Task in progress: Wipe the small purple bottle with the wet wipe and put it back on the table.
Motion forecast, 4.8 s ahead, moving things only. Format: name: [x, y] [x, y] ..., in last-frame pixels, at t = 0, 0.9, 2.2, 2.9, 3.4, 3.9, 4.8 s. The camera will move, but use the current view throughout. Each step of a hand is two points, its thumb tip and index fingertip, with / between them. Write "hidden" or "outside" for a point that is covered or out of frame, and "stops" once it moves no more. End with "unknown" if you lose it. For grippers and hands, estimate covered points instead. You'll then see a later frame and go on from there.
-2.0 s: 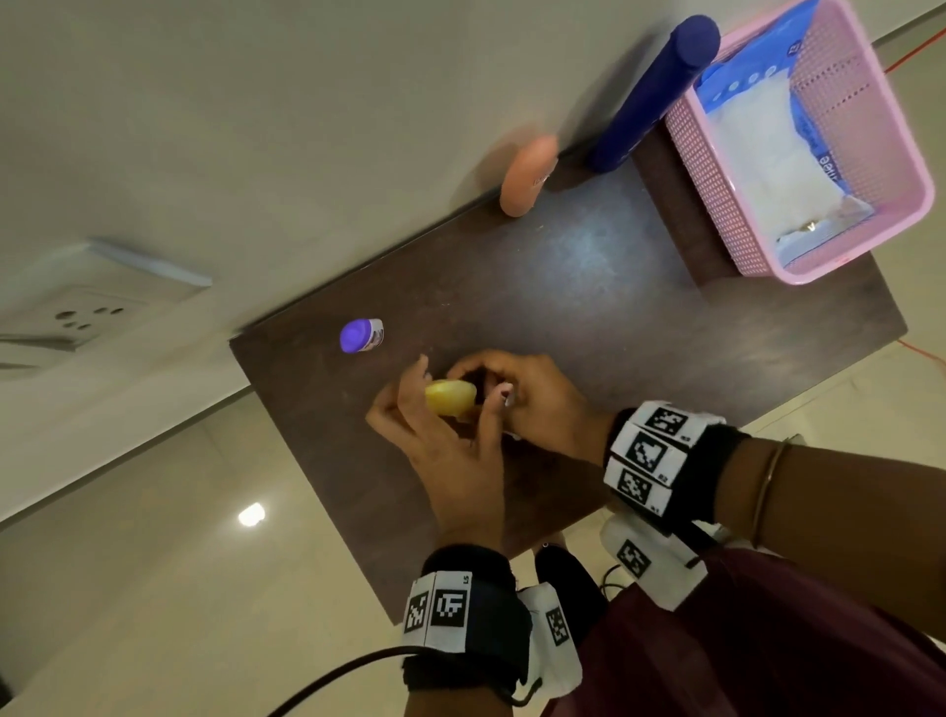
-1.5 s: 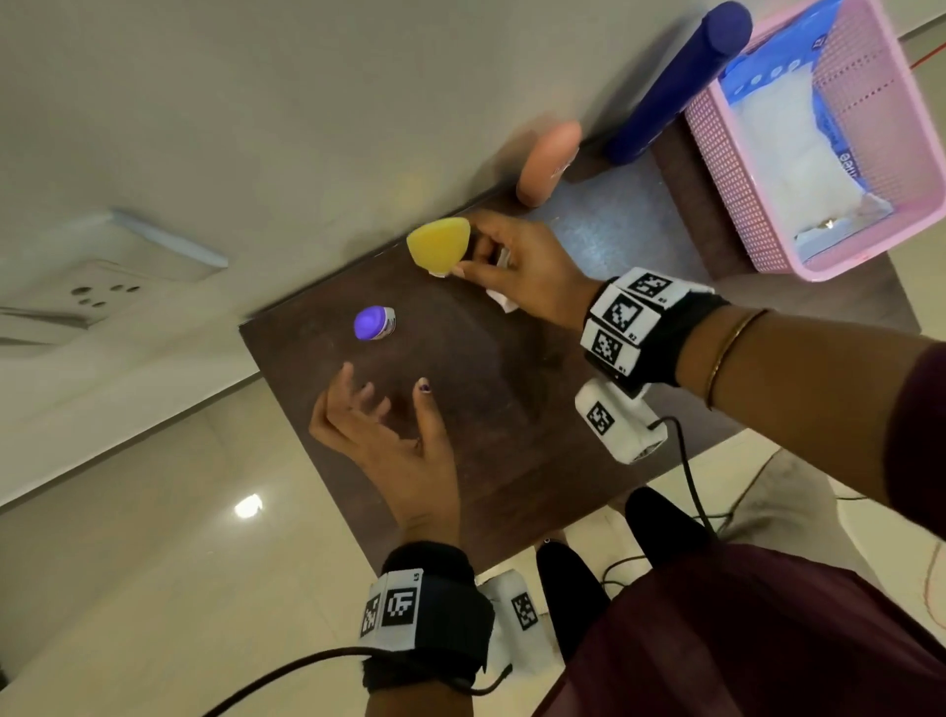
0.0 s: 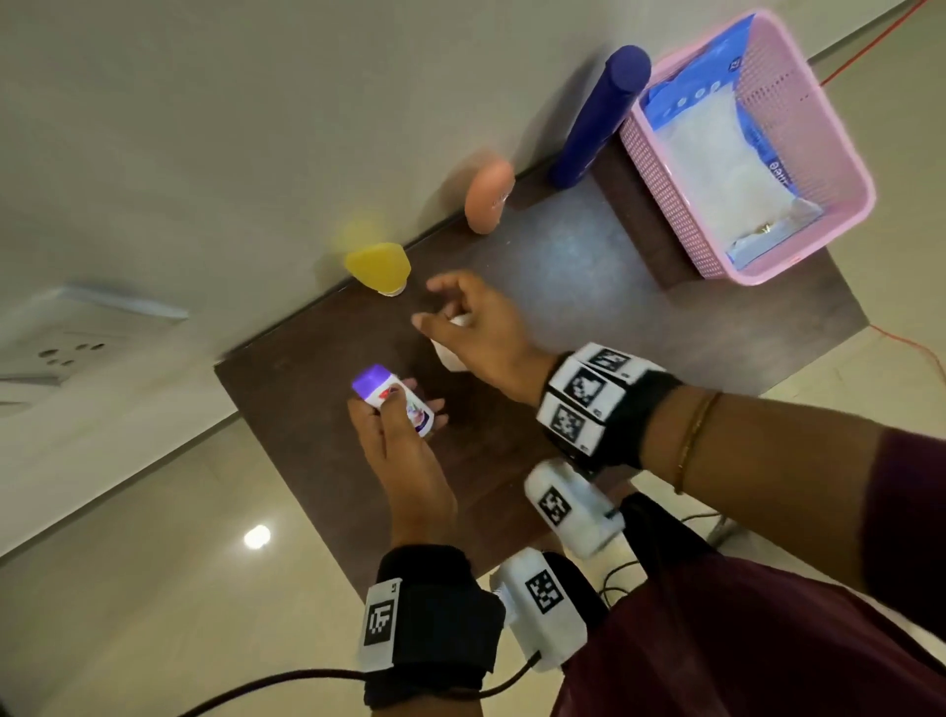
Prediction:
small white bottle with purple cap: [395, 401] [437, 414] [558, 357] [556, 347] [548, 361] [568, 347] [517, 318]
white wet wipe: [451, 344] [473, 354] [519, 308] [543, 304] [513, 332] [537, 325] [534, 319]
left hand: [391, 386]/[398, 371] [394, 390]/[434, 358] [492, 321]/[569, 289] [494, 317]/[550, 286] [499, 315]/[538, 288] [522, 302]/[511, 288] [476, 305]/[530, 284]
right hand: [417, 315]/[428, 285] [468, 346]/[459, 320] [533, 313]/[511, 301] [558, 317]/[534, 281] [516, 361]/[500, 318] [537, 316]/[524, 311] [506, 355]/[503, 295]

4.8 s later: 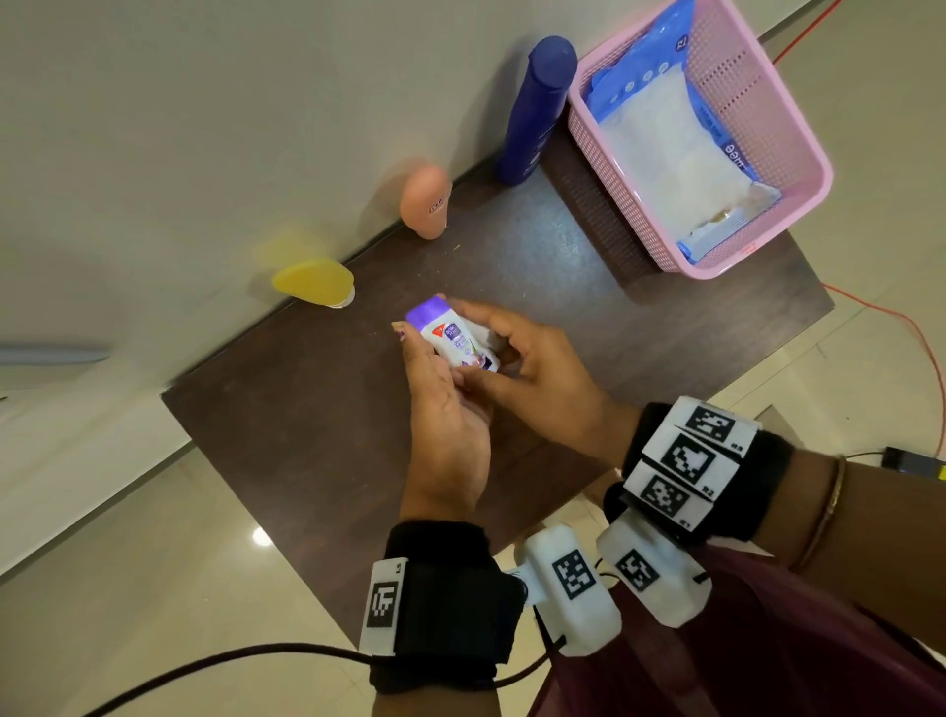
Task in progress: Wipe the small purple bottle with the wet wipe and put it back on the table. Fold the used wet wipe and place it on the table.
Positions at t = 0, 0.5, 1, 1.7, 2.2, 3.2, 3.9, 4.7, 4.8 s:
small white bottle with purple cap: [452, 337] [451, 345] [449, 341] [247, 379] [234, 357] stops
white wet wipe: [479, 331] [484, 388] [485, 364] [471, 409] [472, 411] [475, 410] [473, 398] [562, 359] [563, 354]
left hand: [411, 323]/[471, 295] [438, 330]/[451, 313] [444, 348]/[432, 316] [256, 387]/[242, 356] [244, 365]/[230, 335] [268, 359]/[230, 344] [442, 396]/[441, 410] [531, 364]/[539, 359] [530, 366]/[537, 359]
right hand: [452, 371]/[446, 307] [442, 371]/[438, 358] [462, 364]/[460, 337] [470, 378]/[457, 372] [472, 375]/[460, 372] [479, 369]/[462, 371] [491, 375]/[478, 352] [592, 341]/[583, 340] [607, 331]/[599, 332]

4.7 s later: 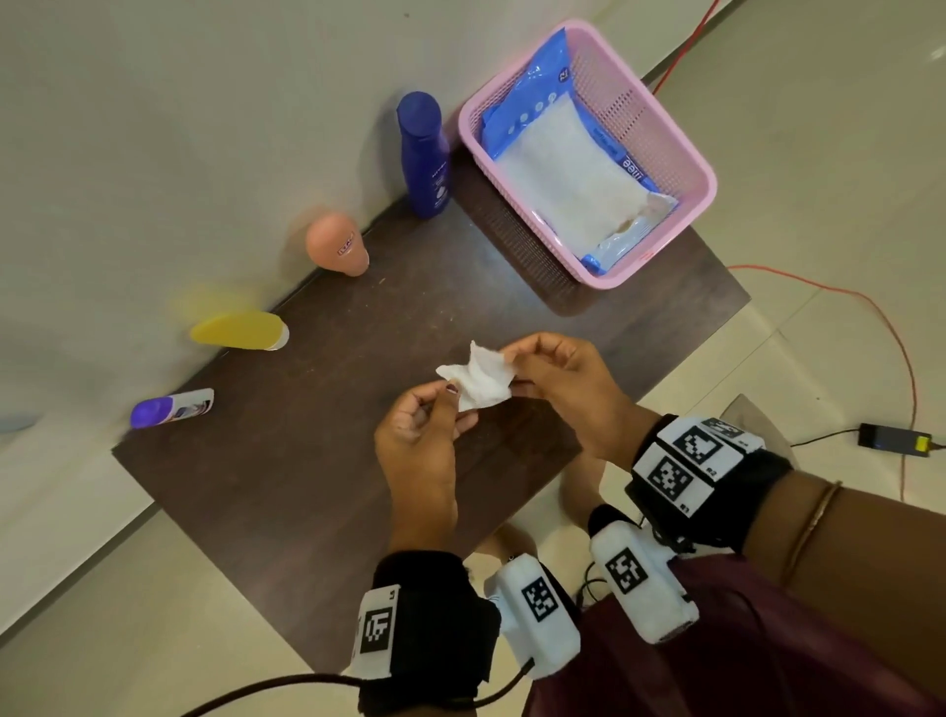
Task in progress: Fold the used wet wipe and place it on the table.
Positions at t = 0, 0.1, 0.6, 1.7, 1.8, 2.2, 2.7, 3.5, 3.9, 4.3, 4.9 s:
white wet wipe: [479, 378] [481, 374] [488, 377] [513, 353] [504, 355] [503, 359] [506, 366] [512, 356] [519, 358] [527, 364] [512, 366]
left hand: [450, 386]/[455, 381] [450, 388]/[454, 382] [464, 380]/[468, 361] [524, 380]/[501, 336] [504, 370]/[492, 336] [486, 364]/[474, 332] [485, 358]/[481, 340] [500, 336]/[509, 341] [503, 346]/[516, 342] [486, 354]/[506, 347] [508, 378]/[472, 354]
right hand: [507, 358]/[497, 359] [522, 347]/[513, 349] [500, 367]/[492, 328] [524, 368]/[517, 322] [516, 371]/[516, 319] [512, 363]/[508, 347] [517, 363]/[513, 356] [512, 352]/[504, 339] [522, 347]/[509, 325] [562, 320]/[556, 321] [534, 379]/[568, 333]

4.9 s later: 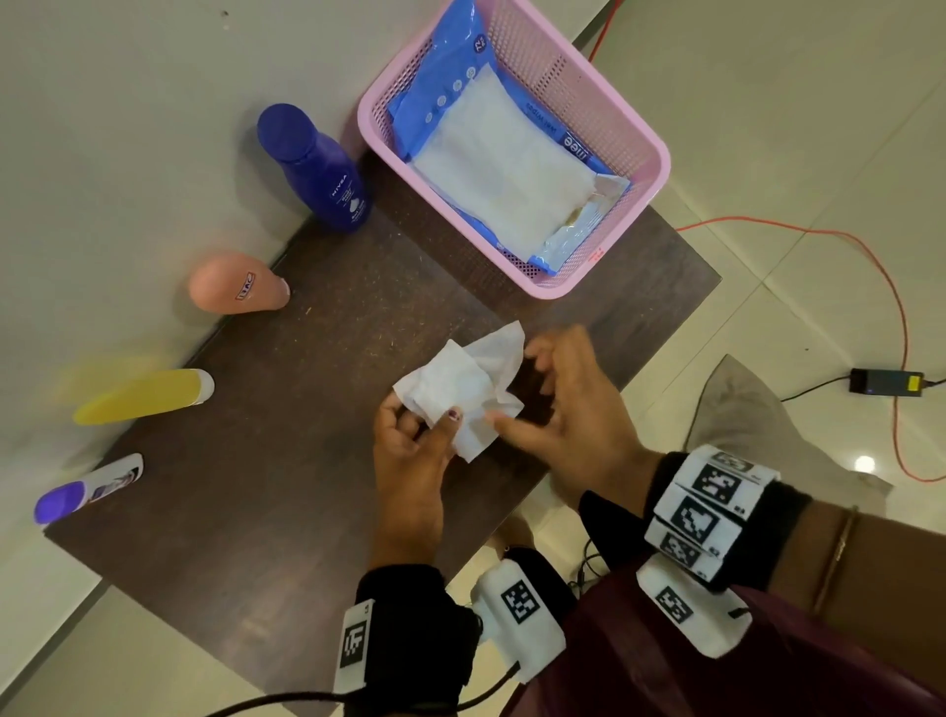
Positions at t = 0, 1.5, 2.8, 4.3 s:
white wet wipe: [464, 387] [481, 386] [475, 386] [601, 301]
left hand: [458, 406]/[421, 376] [436, 382]/[426, 386] [426, 389]/[421, 382] [550, 314]/[581, 297]
right hand: [484, 405]/[518, 348] [488, 356]/[473, 370] [484, 366]/[470, 358] [650, 245]/[620, 240]

